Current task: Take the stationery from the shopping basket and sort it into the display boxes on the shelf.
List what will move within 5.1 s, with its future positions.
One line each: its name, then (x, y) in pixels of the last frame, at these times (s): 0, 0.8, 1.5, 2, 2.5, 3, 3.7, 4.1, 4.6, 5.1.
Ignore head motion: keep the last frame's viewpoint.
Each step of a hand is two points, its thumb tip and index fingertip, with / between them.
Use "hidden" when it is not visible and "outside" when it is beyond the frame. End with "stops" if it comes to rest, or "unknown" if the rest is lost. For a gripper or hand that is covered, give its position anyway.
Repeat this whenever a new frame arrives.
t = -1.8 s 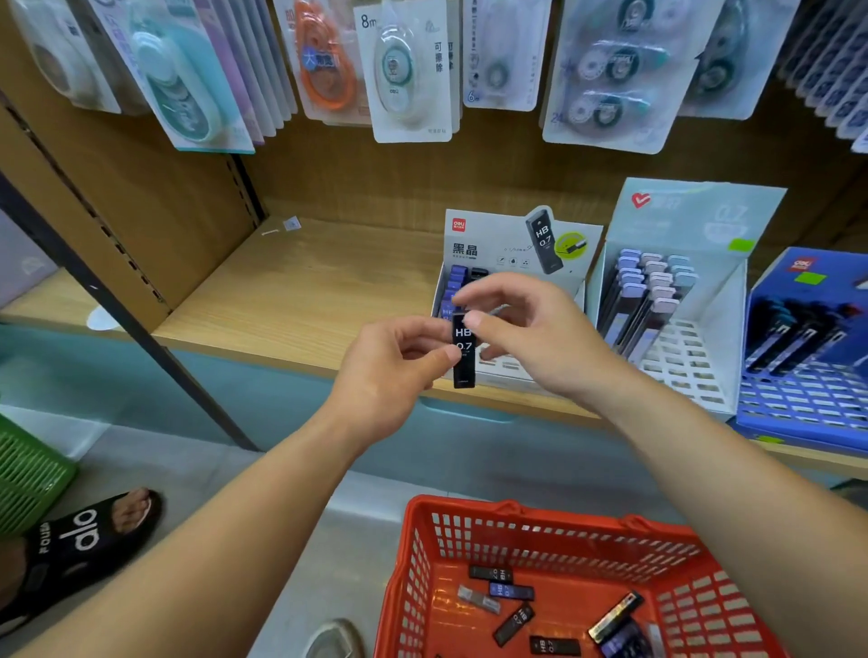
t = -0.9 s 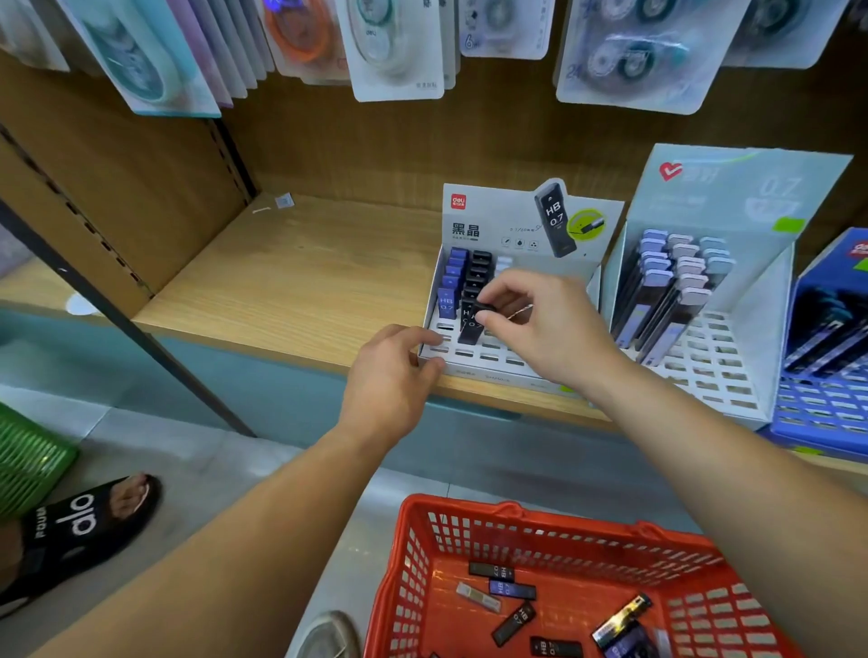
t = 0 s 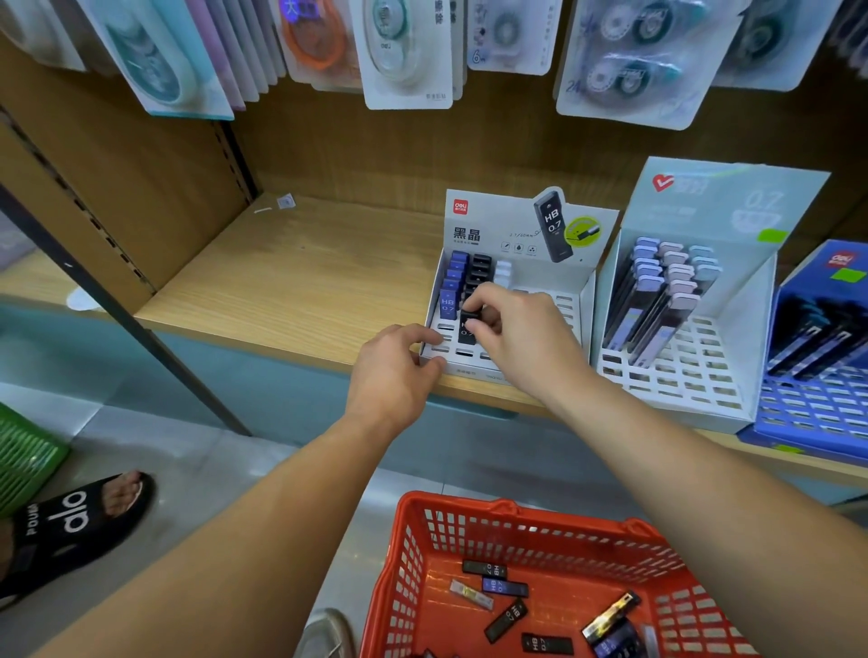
bunch of lead refill cases: hidden outside outside outside outside outside (525, 650) (510, 641) (507, 653) (507, 657)
left hand: (439, 352)/(439, 337) outside/(476, 657) outside/(474, 647) outside outside outside (551, 642)/(513, 629) (521, 622)/(503, 616) (530, 644)/(506, 625) outside/(517, 641)
right hand: (471, 321)/(465, 309) outside outside outside outside outside outside/(518, 646) outside/(509, 645) outside/(507, 640) (552, 629)/(546, 612)

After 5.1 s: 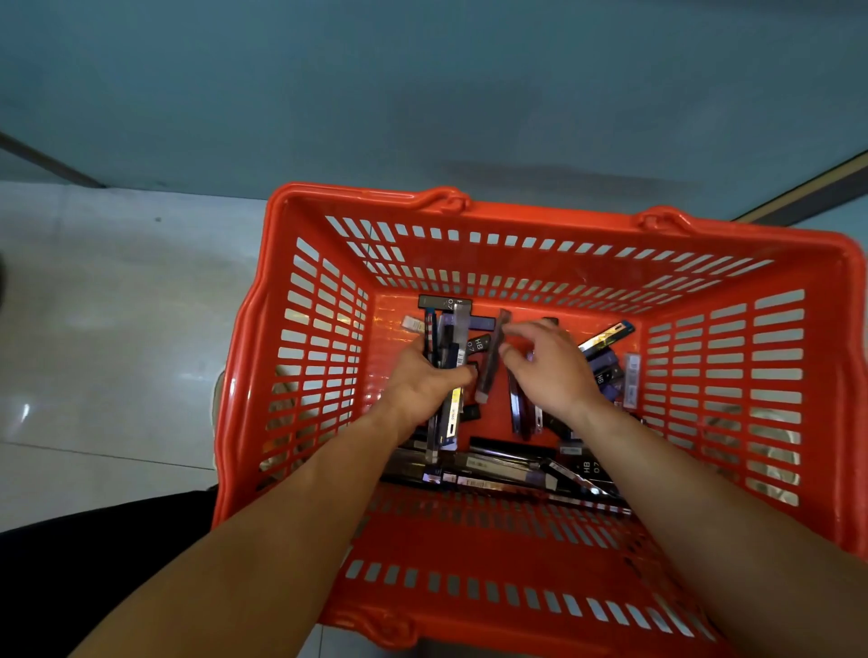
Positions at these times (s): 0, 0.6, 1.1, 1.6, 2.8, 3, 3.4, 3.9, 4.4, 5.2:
bunch of lead refill cases: (445, 373) (443, 371) (463, 375) (472, 432) (388, 341) (191, 332) hidden hidden hidden hidden
long grey lead case with pale blue cap: (457, 364) (545, 350) (567, 311) (637, 248) (703, 224) outside hidden hidden hidden hidden
long teal lead case: hidden hidden hidden (528, 350) (496, 315) (410, 312) hidden hidden hidden hidden
left hand: (474, 377)/(462, 358) (474, 380)/(463, 352) (497, 411)/(489, 361) (527, 451)/(509, 390) (507, 321)/(474, 263) unknown
right hand: (502, 341)/(499, 327) (543, 305)/(533, 310) (528, 322)/(517, 330) (575, 256)/(590, 299) (693, 213)/(661, 222) unknown

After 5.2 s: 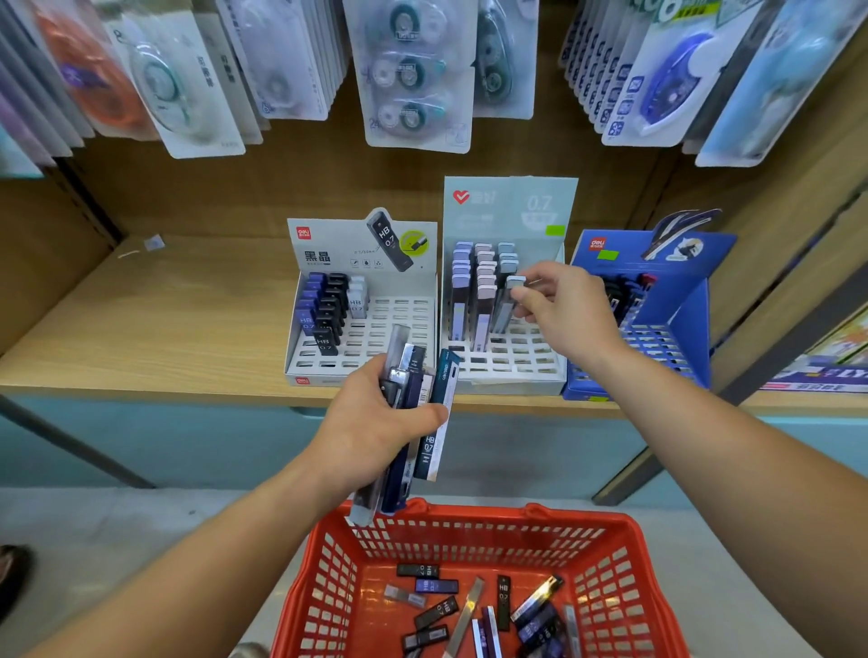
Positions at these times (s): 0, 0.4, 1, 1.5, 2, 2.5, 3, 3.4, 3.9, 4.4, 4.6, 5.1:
bunch of lead refill cases: (400, 422) (404, 423) (431, 417) (474, 456) (476, 461) (529, 397) (523, 392) (524, 389) (525, 386) (524, 384) (523, 385) (515, 450)
long teal lead case: (438, 414) (441, 417) (474, 408) (531, 445) (610, 423) (620, 320) (611, 326) (600, 318) (593, 322) (592, 320) (590, 322) (598, 317)
left hand: (446, 409)/(433, 382) (450, 412)/(439, 382) (485, 402)/(468, 373) (538, 442)/(522, 409) (526, 466)/(502, 433) (563, 388)/(542, 372) (559, 384)/(540, 363) (557, 384)/(540, 363) (558, 382)/(540, 363) (560, 378)/(540, 362) (560, 380)/(542, 360) (573, 439)/(543, 418)
right hand: (516, 287)/(514, 283) (518, 279)/(513, 276) (515, 310)/(503, 315) (549, 396)/(544, 404) (605, 373)/(611, 368) (641, 297)/(660, 289) (629, 313)/(643, 305) (599, 300)/(607, 292) (594, 308)/(600, 296) (599, 290)/(596, 293) (593, 295)/(593, 296) (583, 340)/(565, 351)

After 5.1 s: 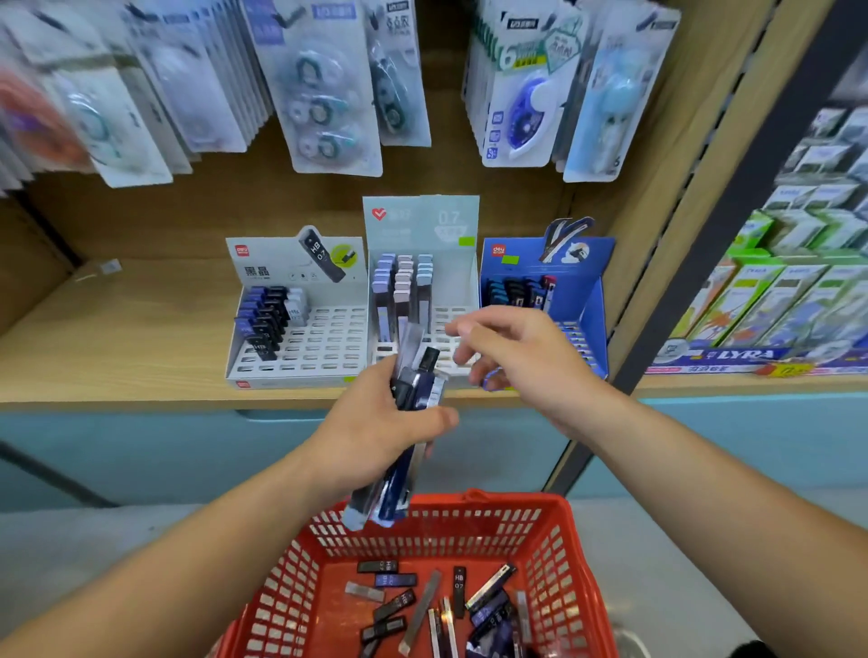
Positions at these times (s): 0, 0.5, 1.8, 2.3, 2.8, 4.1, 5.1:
bunch of lead refill cases: (404, 425) (367, 484) (327, 426) (299, 438) (360, 397) (454, 382) (455, 376)
long black lead case: (422, 380) (395, 428) (376, 415) (391, 416) (488, 325) (515, 318) (513, 315)
long navy lead case: (404, 454) (369, 517) (341, 435) (313, 450) (367, 418) (460, 400) (462, 395)
left hand: (453, 412)/(429, 396) (424, 483)/(403, 456) (382, 392)/(369, 369) (357, 409)/(338, 386) (402, 392)/(375, 371) (487, 370)/(464, 358) (492, 365)/(469, 352)
right hand: (459, 328)/(446, 338) (425, 358)/(426, 384) (381, 418)/(374, 336) (416, 370)/(431, 365) (509, 297)/(518, 288) (523, 304)/(518, 297) (528, 305)/(516, 288)

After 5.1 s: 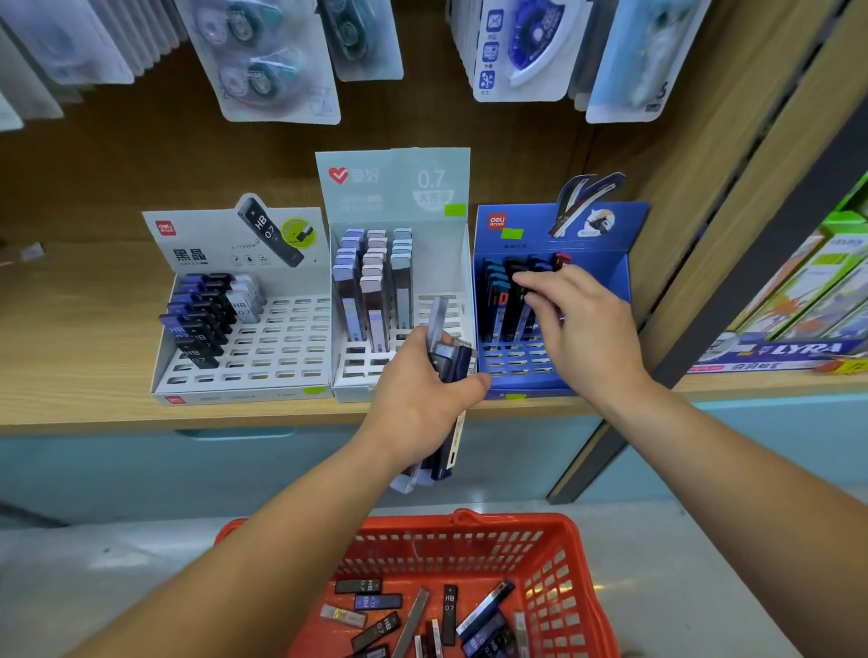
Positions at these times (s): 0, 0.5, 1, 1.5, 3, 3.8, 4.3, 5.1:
bunch of lead refill cases: (442, 387) (436, 388) (375, 490) (322, 571) (338, 456) (465, 398) (472, 397) (472, 387)
long navy lead case: (452, 411) (445, 412) (389, 521) (341, 607) (456, 413) (589, 314) (565, 303) (549, 305)
left hand: (490, 372)/(461, 355) (483, 370)/(458, 349) (459, 464)/(416, 435) (443, 574)/(405, 466) (422, 413)/(395, 408) (510, 401)/(486, 382) (509, 397)/(495, 379) (509, 395)/(489, 372)
right hand: (535, 293)/(520, 270) (526, 304)/(519, 272) (438, 390)/(433, 422) (411, 488)/(406, 467) (460, 417)/(421, 432) (592, 277)/(586, 258) (581, 277)/(582, 262) (556, 276)/(546, 268)

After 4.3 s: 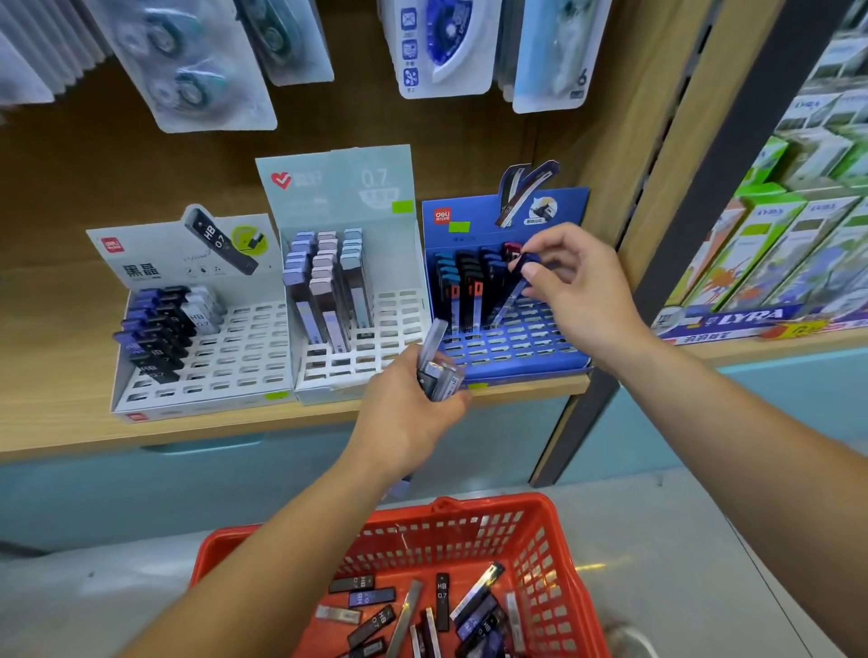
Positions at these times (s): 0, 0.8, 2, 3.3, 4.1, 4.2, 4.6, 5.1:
bunch of lead refill cases: (431, 389) (430, 380) (427, 380) (285, 561) (151, 554) (151, 544) (33, 512) outside
long navy lead case: (513, 290) (498, 294) stops
short white lead case: hidden hidden hidden hidden (248, 470) (249, 488) (210, 410) (175, 320)
left hand: (467, 386)/(452, 370) (466, 384)/(447, 363) (464, 386)/(447, 365) (375, 534)/(351, 502) (229, 469)/(214, 469) (230, 464)/(211, 468) (102, 441)/(90, 448) outside
right hand: (527, 264)/(524, 249) (503, 265)/(492, 258) (496, 280)/(486, 270) (316, 418)/(288, 430) (278, 482)/(275, 460) (266, 501)/(228, 431) (208, 393)/(209, 372) (178, 303)/(172, 297)

